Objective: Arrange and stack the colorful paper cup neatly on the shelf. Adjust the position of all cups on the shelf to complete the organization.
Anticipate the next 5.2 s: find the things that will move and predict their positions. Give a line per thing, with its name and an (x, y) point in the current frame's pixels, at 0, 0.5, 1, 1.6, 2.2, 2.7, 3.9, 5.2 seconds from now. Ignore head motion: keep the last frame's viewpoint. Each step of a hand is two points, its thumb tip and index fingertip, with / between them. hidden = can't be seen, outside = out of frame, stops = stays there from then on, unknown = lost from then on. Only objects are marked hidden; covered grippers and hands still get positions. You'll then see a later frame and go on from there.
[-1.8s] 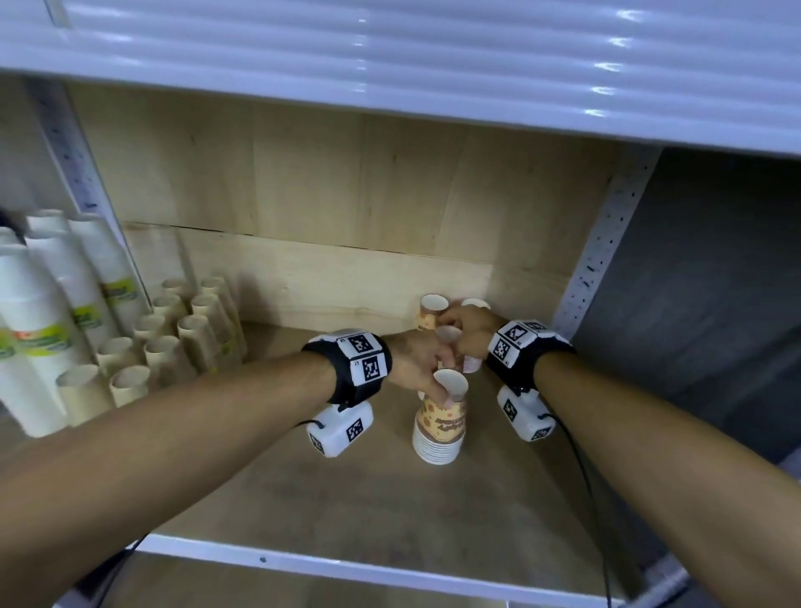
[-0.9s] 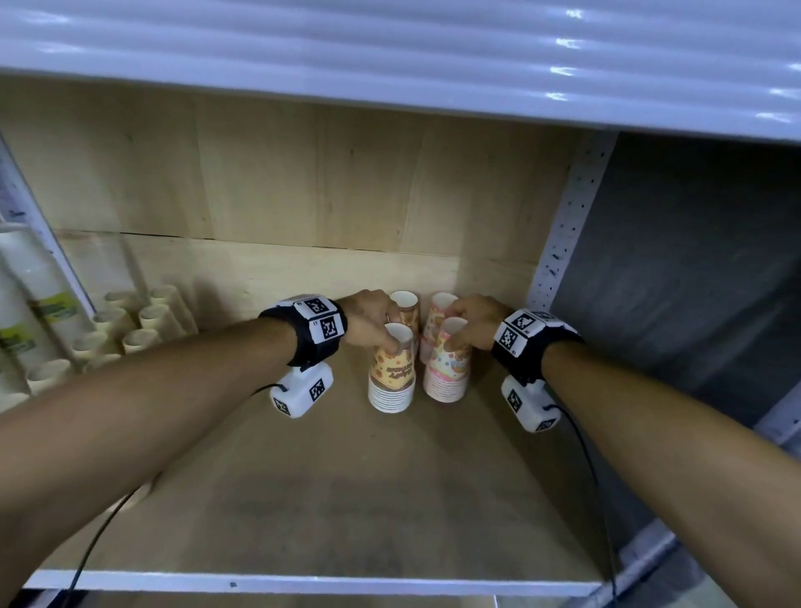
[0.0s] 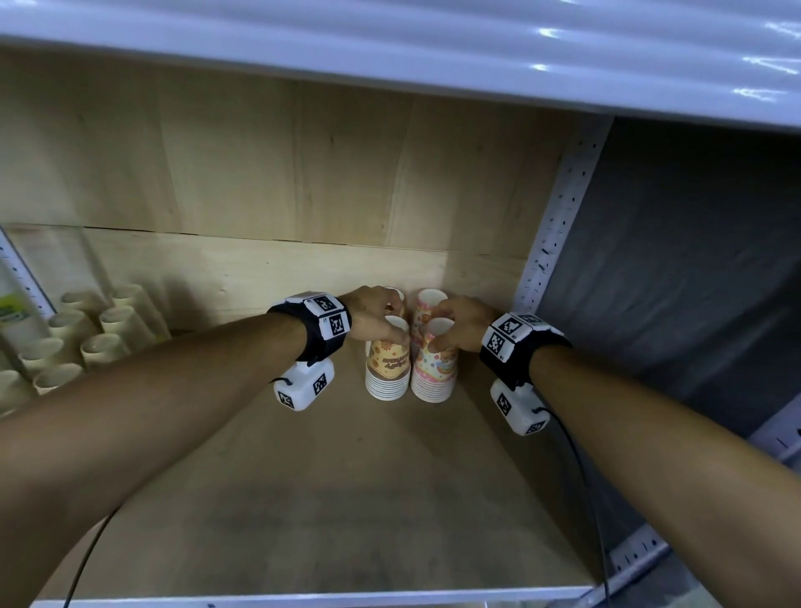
yellow patterned cup stack: (388, 360) (386, 361) (384, 362) (361, 376) stops
pink patterned cup stack: (434, 364) (429, 368) (424, 368) (120, 469) stops
brown paper cup stack: outside outside outside outside outside outside (131, 396) (216, 317)
brown paper cup stack: (6, 461) (6, 461) (6, 461) (6, 461) (6, 461) outside (206, 394) (242, 315)
left hand: (409, 339)/(400, 315) (406, 339)/(401, 320) (404, 338)/(399, 319) (380, 314)/(373, 290) outside outside (168, 333)/(183, 322) (246, 272)/(250, 268)
right hand: (428, 349)/(429, 323) (433, 347)/(426, 322) (429, 347)/(428, 324) (395, 310)/(404, 292) (76, 339)/(86, 313) outside (232, 344)/(236, 325) (264, 277)/(265, 269)

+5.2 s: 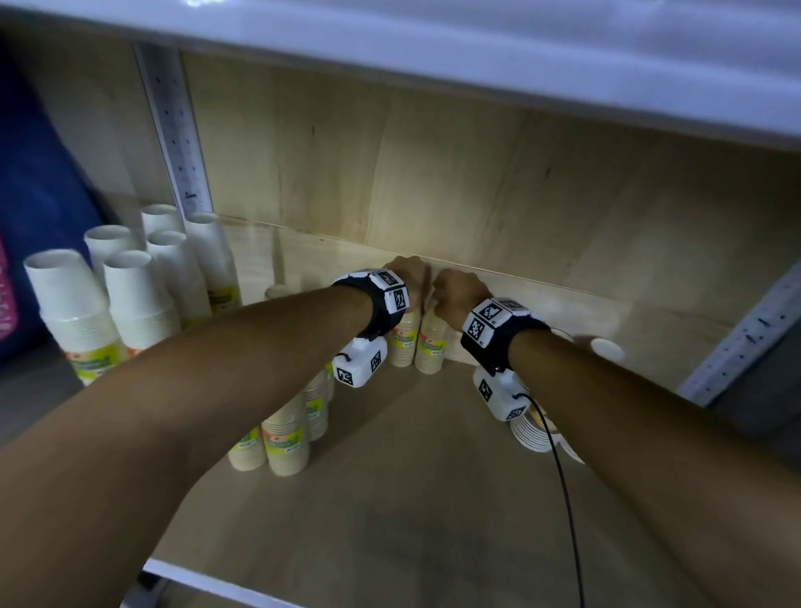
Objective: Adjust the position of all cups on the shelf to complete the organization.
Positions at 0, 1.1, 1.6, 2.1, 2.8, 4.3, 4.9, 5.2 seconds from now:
brown paper cup stack: (403, 337) hidden (383, 356) stops
brown paper cup stack: (247, 445) (247, 445) (212, 461) (218, 472) (375, 373) (400, 350) (393, 368) (393, 368)
brown paper cup stack: (287, 436) (287, 436) (271, 446) (278, 467) (462, 393) (468, 351) (390, 491) (390, 491)
brown paper cup stack: (245, 424) (245, 424) (245, 424) (245, 424) (245, 424) (245, 424) (245, 424) (214, 443)
brown paper cup stack: (315, 407) (315, 407) (315, 407) (315, 407) (315, 407) (315, 407) (315, 407) (300, 401)
left hand: (418, 290)/(417, 286) (242, 333)/(250, 326) (237, 397)/(245, 377) (241, 405)/(265, 384) (384, 337)/(395, 321) (417, 314)/(420, 286) (286, 313)/(290, 303) (265, 347)/(265, 328)
right hand: (438, 299)/(435, 290) (300, 347)/(304, 333) (262, 397)/(267, 376) (290, 403)/(291, 376) (469, 351)/(471, 332) (473, 298)/(476, 278) (339, 300)/(341, 291) (289, 350)/(299, 339)

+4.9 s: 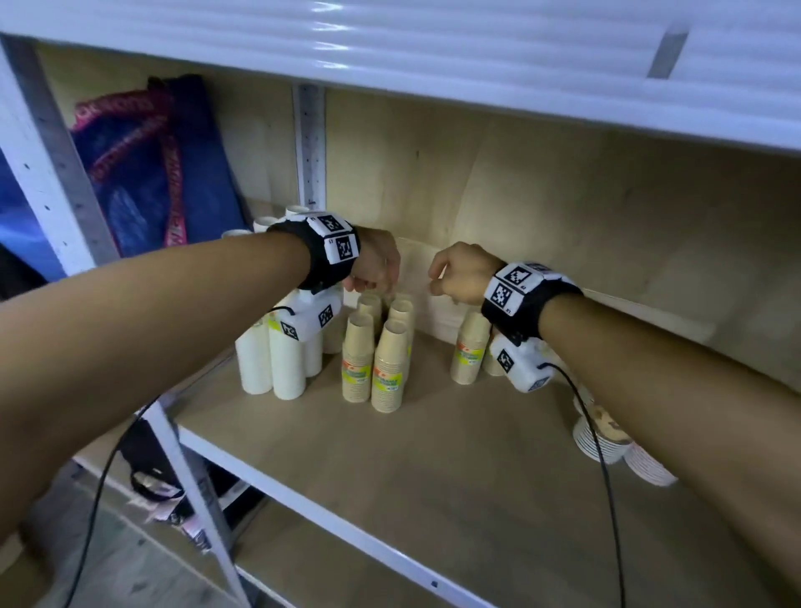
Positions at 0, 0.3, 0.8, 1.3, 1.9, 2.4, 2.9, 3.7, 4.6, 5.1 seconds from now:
brown paper cup stack: (358, 357) (346, 363) (345, 371) (362, 375) (481, 359) (503, 349) (502, 351) hidden (507, 322) (507, 322)
brown paper cup stack: (389, 366) (386, 369) (384, 377) (403, 387) (520, 382) (531, 367) (529, 367) hidden (520, 384) (520, 384)
brown paper cup stack: (369, 308) (369, 308) (369, 308) (369, 308) (369, 308) (369, 308) (369, 308) (369, 308) (358, 343) (425, 355)
brown paper cup stack: (402, 313) (402, 313) (402, 313) (402, 313) (402, 313) (402, 313) (402, 313) (402, 313) (392, 347) (464, 372)
left hand: (385, 294)/(388, 288) (366, 319)/(365, 307) (364, 345)/(377, 330) (381, 343)/(391, 329) (494, 334)/(503, 322) (522, 334)/(527, 320) (522, 333)/(525, 324) (396, 282)/(392, 269) (374, 313)/(379, 306) (446, 322)/(458, 314)
right hand: (427, 289)/(429, 283) (384, 324)/(391, 318) (382, 349)/(389, 338) (408, 356)/(414, 347) (527, 353)/(531, 338) (532, 344)/(531, 334) (532, 342)/(535, 331) (421, 300)/(425, 289) (396, 324)/(396, 307) (470, 341)/(477, 329)

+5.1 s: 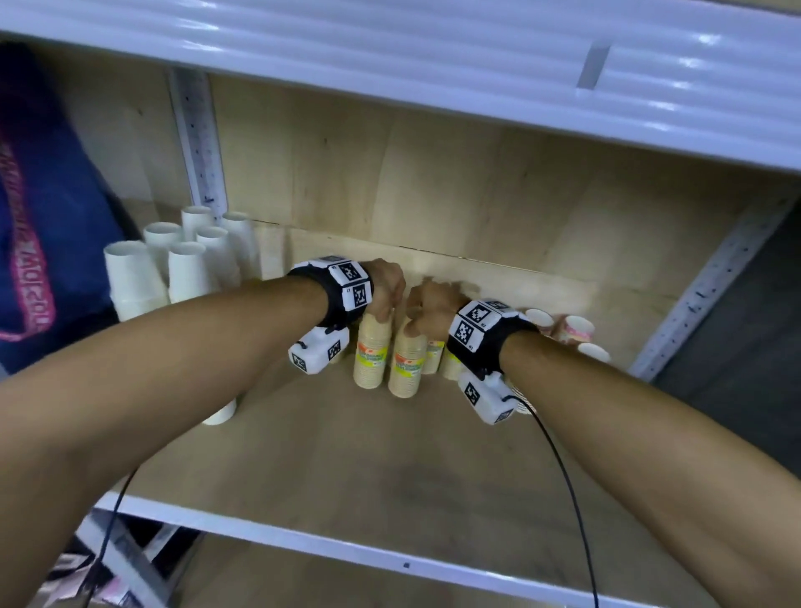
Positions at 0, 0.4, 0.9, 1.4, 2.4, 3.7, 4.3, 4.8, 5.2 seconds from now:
brown paper cup stack: (370, 351) (401, 352) (401, 355) stops
brown paper cup stack: (407, 360) (434, 361) (433, 360) (429, 369) stops
brown paper cup stack: hidden hidden hidden (302, 338) (298, 335) (405, 377) (433, 381) stops
brown paper cup stack: hidden hidden hidden (332, 325) (327, 332) (456, 383) (469, 373) (465, 369) (466, 364)
left hand: (382, 314)/(392, 304) (414, 315)/(420, 310) (417, 323)/(418, 311) (374, 261)/(369, 248) (312, 298)/(308, 291) (419, 347)/(425, 335) (450, 356)/(454, 342) (446, 356)/(449, 341) (451, 336)/(447, 324)
right hand: (408, 329)/(411, 316) (437, 334)/(440, 327) (434, 329)/(435, 321) (398, 268)/(405, 255) (313, 300)/(315, 288) (463, 345)/(472, 341) (480, 342)/(485, 337) (468, 333)/(477, 330) (473, 314)/(474, 311)

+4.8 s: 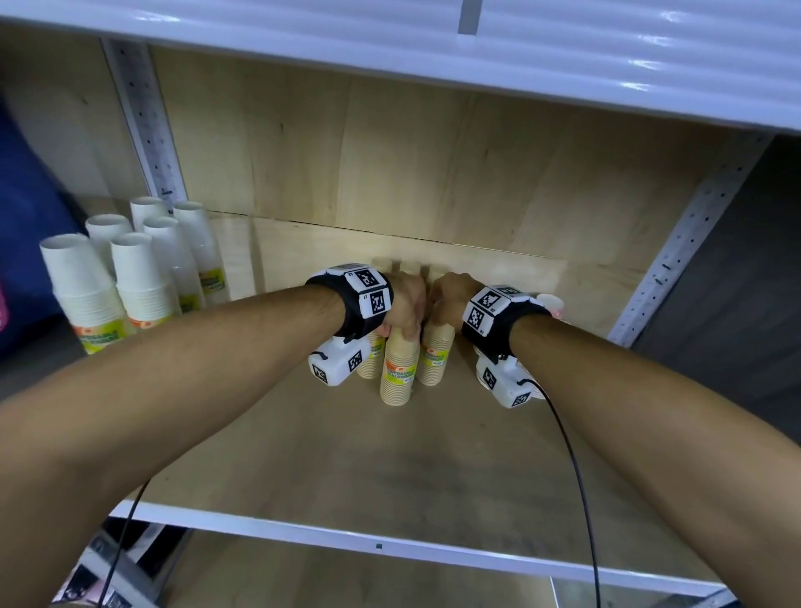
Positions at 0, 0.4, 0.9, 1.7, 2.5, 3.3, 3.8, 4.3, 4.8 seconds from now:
tall white cup stack: (85, 298) (85, 298) (85, 298) (86, 350) (240, 303) (285, 257) (283, 254) (263, 198) (263, 198)
tall white cup stack: (146, 286) (146, 286) (146, 286) (144, 339) (285, 295) (318, 260) (314, 255) (305, 205) (305, 205)
left hand: (412, 338)/(417, 324) (415, 317)/(412, 307) (231, 195)/(214, 187) (86, 270)/(77, 240) (256, 238)/(257, 216) (300, 211)/(303, 190) (301, 201)/(304, 183) (266, 160)/(262, 140) (119, 181)/(103, 176)
right hand: (437, 316)/(444, 312) (439, 295)/(440, 293) (277, 233)/(282, 223) (98, 274)/(130, 247) (269, 238)/(294, 220) (319, 218)/(337, 193) (317, 208)/(332, 194) (284, 179)/(305, 159) (156, 194)/(187, 194)

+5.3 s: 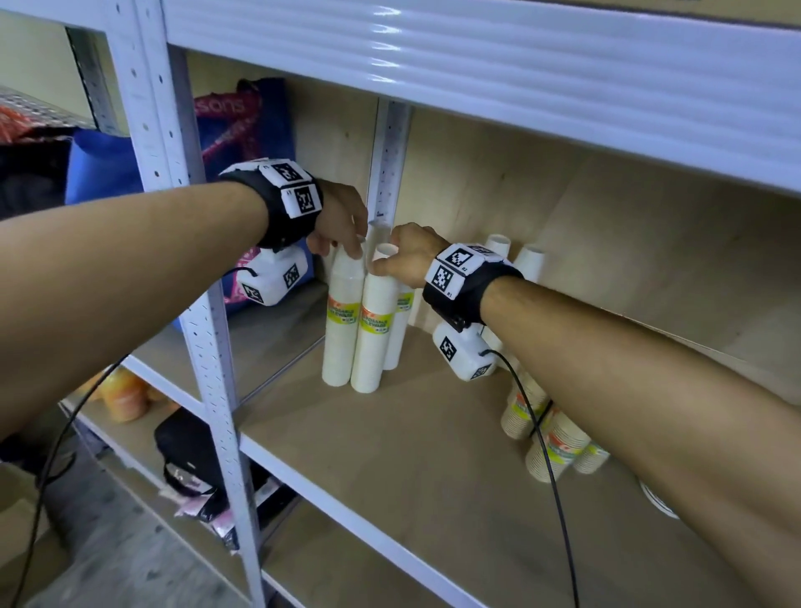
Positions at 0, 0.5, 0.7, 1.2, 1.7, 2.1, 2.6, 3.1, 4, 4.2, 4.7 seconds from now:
tall white cup stack: (342, 315) (342, 318) (354, 323) (441, 318) (476, 312) (476, 312) (475, 311) (490, 260) stops
tall white cup stack: (374, 321) (376, 324) (390, 329) (478, 330) (509, 326) (508, 323) (507, 321) (499, 321) stops
tall white cup stack: (377, 304) (377, 304) (377, 304) (377, 304) (377, 304) (377, 304) (377, 304) (377, 304) (364, 289) (365, 290) (394, 298)
tall white cup stack: (398, 320) (398, 320) (398, 320) (398, 320) (398, 320) (398, 320) (398, 320) (398, 320) (393, 302) (395, 302) (425, 313)
left hand: (359, 259)/(359, 241) (360, 262)/(365, 245) (373, 264)/(377, 250) (462, 265)/(464, 247) (496, 269)/(503, 253) (497, 266)/(503, 249) (503, 263)/(505, 244) (438, 205)/(429, 184) (386, 246)/(377, 229) (387, 244)/(379, 231) (421, 245)/(415, 223)
right hand: (370, 266)/(384, 249) (376, 270)/(393, 257) (393, 273)/(410, 255) (485, 275)/(501, 254) (518, 281)/(537, 261) (516, 277)/(534, 255) (508, 270)/(530, 254) (459, 222)/(482, 202) (398, 254)/(403, 237) (402, 255)/(409, 238) (427, 258)/(440, 239)

